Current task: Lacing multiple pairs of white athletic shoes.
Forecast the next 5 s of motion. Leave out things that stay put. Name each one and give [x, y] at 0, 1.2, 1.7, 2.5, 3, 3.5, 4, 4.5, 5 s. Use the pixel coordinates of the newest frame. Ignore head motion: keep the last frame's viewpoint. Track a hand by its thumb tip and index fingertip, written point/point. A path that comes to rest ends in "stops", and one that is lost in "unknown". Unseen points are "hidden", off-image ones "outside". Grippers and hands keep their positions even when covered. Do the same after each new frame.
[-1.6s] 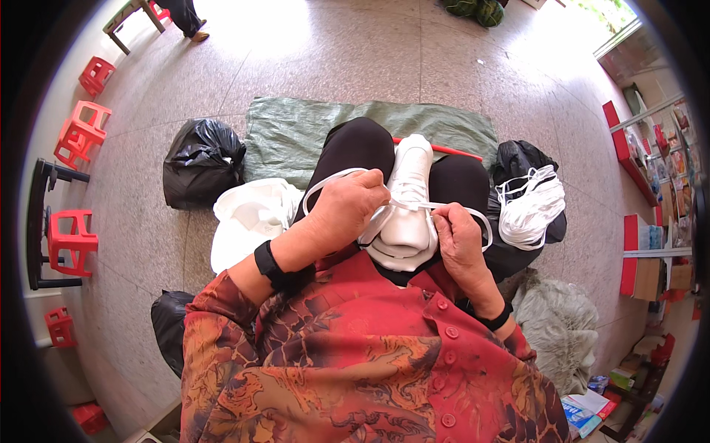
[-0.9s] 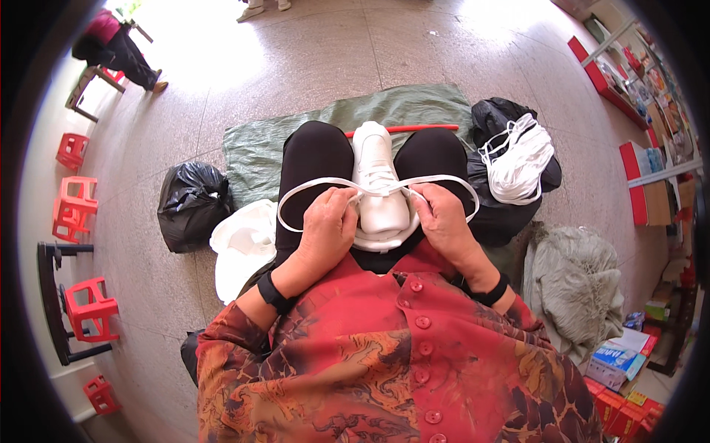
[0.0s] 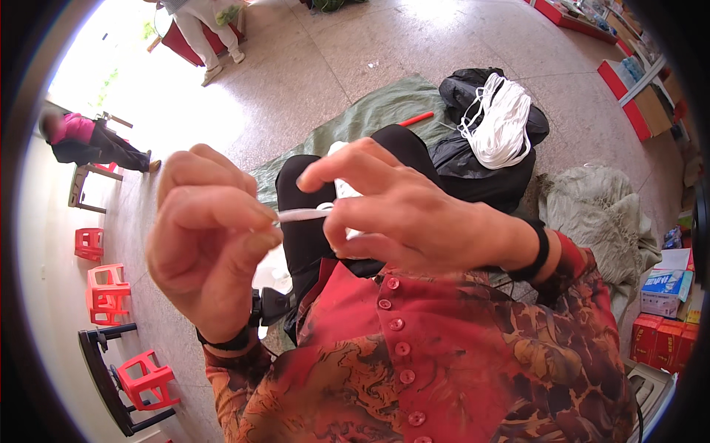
white shoe upper: [346, 190] [365, 201] [371, 199] [369, 201] [369, 201] [362, 198] [360, 197] [354, 199] [354, 200]
white shoelace: [302, 214] [404, 197] [367, 183] [377, 190] [389, 184] [348, 204] [355, 204] stops
left hand: [282, 228]/[255, 218] [343, 189]/[343, 185] [365, 195]/[365, 182] [382, 169]/[377, 174] [272, 183]/[269, 217] [198, 212]/[209, 228] [327, 220]/[330, 210] [325, 221]/[329, 216] [322, 227]/[327, 222]
right hand: [347, 244]/[347, 233] [544, 142]/[546, 169] [361, 247]/[351, 230] [310, 284]/[333, 275] [510, 59]/[507, 60] [387, 197]/[384, 195] [377, 198]/[380, 197] [384, 201]/[385, 199] [384, 202]/[380, 199]

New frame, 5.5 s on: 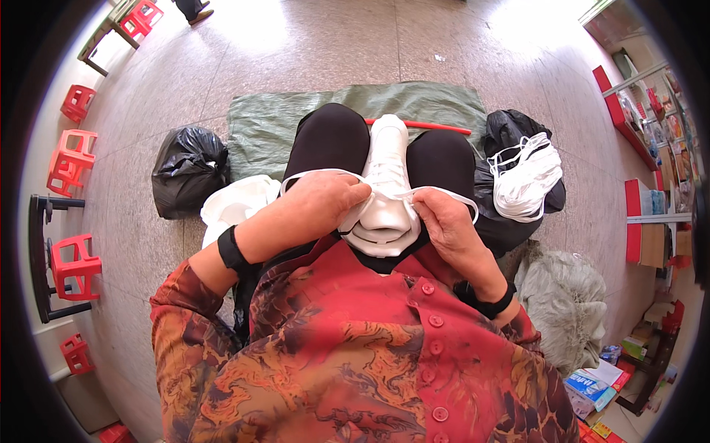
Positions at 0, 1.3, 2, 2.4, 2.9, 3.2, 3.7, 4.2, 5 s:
white shoe upper: [386, 185] [388, 188] [388, 188] [388, 188] [391, 191] [398, 189] [406, 198] [418, 199] [395, 189]
white shoelace: [387, 194] [414, 196] [421, 212] [415, 209] [416, 211] [403, 193] [394, 199] [451, 204] [394, 194]
left hand: [354, 204]/[358, 199] [406, 167]/[412, 154] [360, 192]/[362, 183] [366, 190]/[363, 181] [375, 178]/[376, 172] [384, 182]/[384, 175] [407, 177]/[406, 173] [392, 176]/[384, 192] [340, 202]/[352, 200]
right hand: [418, 204]/[413, 199] [410, 235]/[420, 227] [488, 205]/[486, 240] [489, 199]/[480, 231] [484, 240]/[484, 253] [376, 235]/[369, 215] [347, 259]/[356, 248] [538, 157]/[531, 154] [427, 216]/[428, 214]

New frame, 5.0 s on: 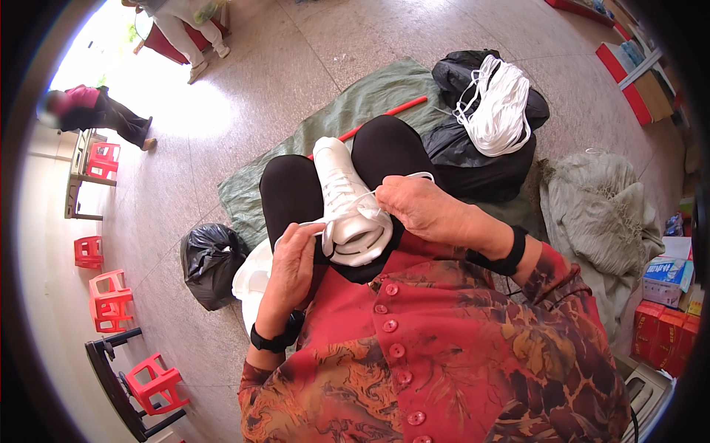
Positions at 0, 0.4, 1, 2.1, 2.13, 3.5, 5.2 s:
white shoe upper: [348, 202] [345, 202] [333, 207] [338, 207] stops
white shoelace: [349, 206] [347, 209] [339, 216] [356, 207] [357, 205] [353, 202] [389, 221]
left hand: [311, 238]/[321, 230] [314, 233]/[314, 230] [307, 238]/[312, 235] [339, 240]/[336, 228] [340, 241]/[336, 228] [373, 217]/[370, 216] [360, 204]/[353, 199]
right hand: [388, 208]/[388, 206] [382, 204]/[385, 203] [376, 218]/[373, 215] [376, 215]/[382, 218] [376, 215]/[382, 217] [396, 241]/[379, 212] [424, 219]/[438, 227]

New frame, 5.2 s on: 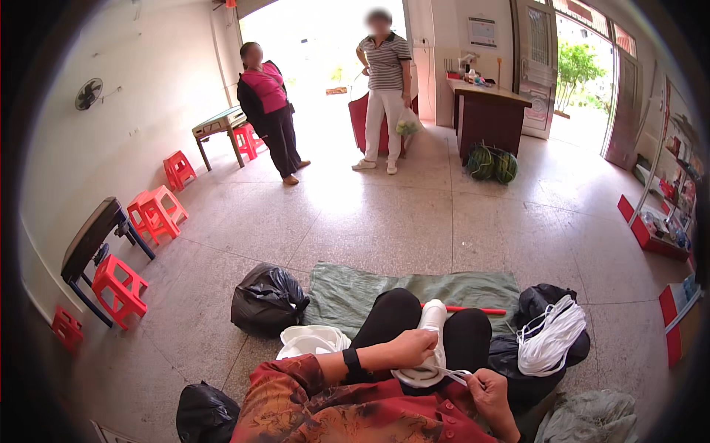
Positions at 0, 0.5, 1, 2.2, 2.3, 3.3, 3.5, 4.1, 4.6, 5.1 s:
white shoe upper: [428, 341] [424, 351] [427, 346] [429, 335] [429, 335] [449, 334] [449, 334] [427, 341] [422, 345] [430, 339]
white shoelace: [444, 370] [434, 375] [422, 373] [388, 368] [383, 367] [427, 316] [433, 323] [451, 370] [433, 378] [390, 359]
left hand: [433, 351]/[430, 346] [443, 362]/[430, 360] [431, 360]/[429, 350] [450, 355]/[439, 357] [451, 355]/[438, 359] [418, 328]/[418, 346] [430, 346]/[431, 354] [431, 356]/[433, 351] [435, 361]/[431, 357] [447, 354]/[446, 348]
right hand: [467, 378]/[470, 387] [446, 395]/[447, 399] [427, 385]/[431, 387] [384, 374]/[394, 380] [379, 372]/[389, 378] [446, 306]/[441, 312] [415, 363]/[417, 353] [469, 354]/[458, 372] [445, 379]/[439, 380] [380, 376]/[383, 377]

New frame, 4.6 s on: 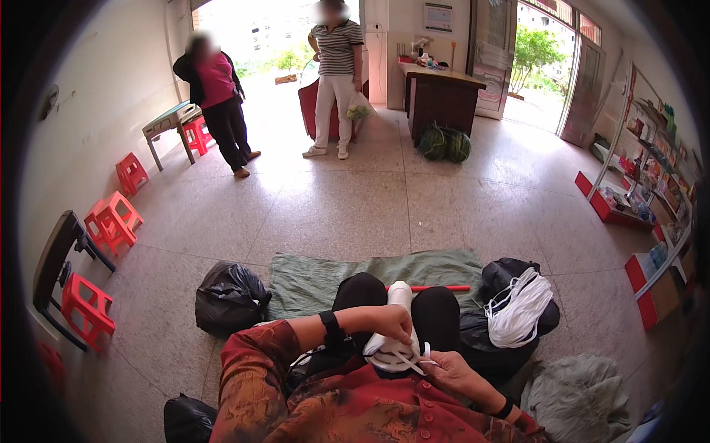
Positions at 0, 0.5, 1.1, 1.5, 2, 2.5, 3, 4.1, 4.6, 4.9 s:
white shoelace: [410, 361] [364, 347] [415, 282] [385, 308] [412, 283] [397, 346] [415, 324] [391, 320] stops
white shoe upper: [276, 330] [276, 330] [276, 330] [276, 330] [276, 330] [276, 330] [276, 330] [274, 342] [328, 313] [362, 310]
left hand: [409, 343]/[404, 340] [419, 335]/[418, 329] [411, 276]/[419, 292] [398, 255]/[410, 269] [391, 338]/[407, 325] [394, 327]/[402, 338] [393, 342]/[396, 338] [259, 361]/[262, 365] [283, 270]/[295, 281] [310, 338]/[312, 327]
right hand: [423, 361]/[416, 362] [357, 366]/[360, 365] [444, 275]/[426, 280] [374, 334]/[371, 339] [426, 268]/[416, 288] [395, 366]/[396, 367] [419, 323]/[410, 335] [381, 356]/[377, 357] [322, 353]/[316, 345] [338, 350]/[334, 345]

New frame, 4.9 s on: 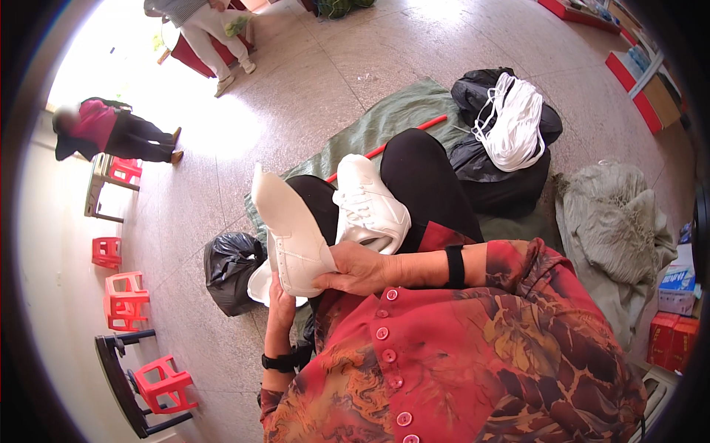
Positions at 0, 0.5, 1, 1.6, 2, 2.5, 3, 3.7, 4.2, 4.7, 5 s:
white shoe upper: [293, 235] [363, 221] [373, 210] [370, 212] [372, 208] [380, 212] stops
white shoelace: hidden hidden hidden hidden hidden hidden [483, 134] [483, 149] [458, 193] [402, 193] [372, 198]
left hand: [293, 277]/[292, 260] [335, 264]/[337, 256] [338, 250]/[325, 221] [378, 250]/[349, 217] [377, 253]/[352, 221] [321, 238]/[322, 235] [335, 234]/[334, 238] [348, 221]/[349, 222] [312, 176]/[315, 189] [194, 221]/[196, 224] [330, 229]/[330, 218]
right hand: [313, 284]/[309, 278] [378, 216]/[371, 227] [397, 182]/[404, 158] [385, 226]/[396, 191] [383, 240]/[392, 201] [476, 162]/[476, 158] [482, 159]/[483, 152] [482, 164]/[472, 164] [427, 235]/[430, 223] [546, 147]/[548, 141] [433, 208]/[430, 196]

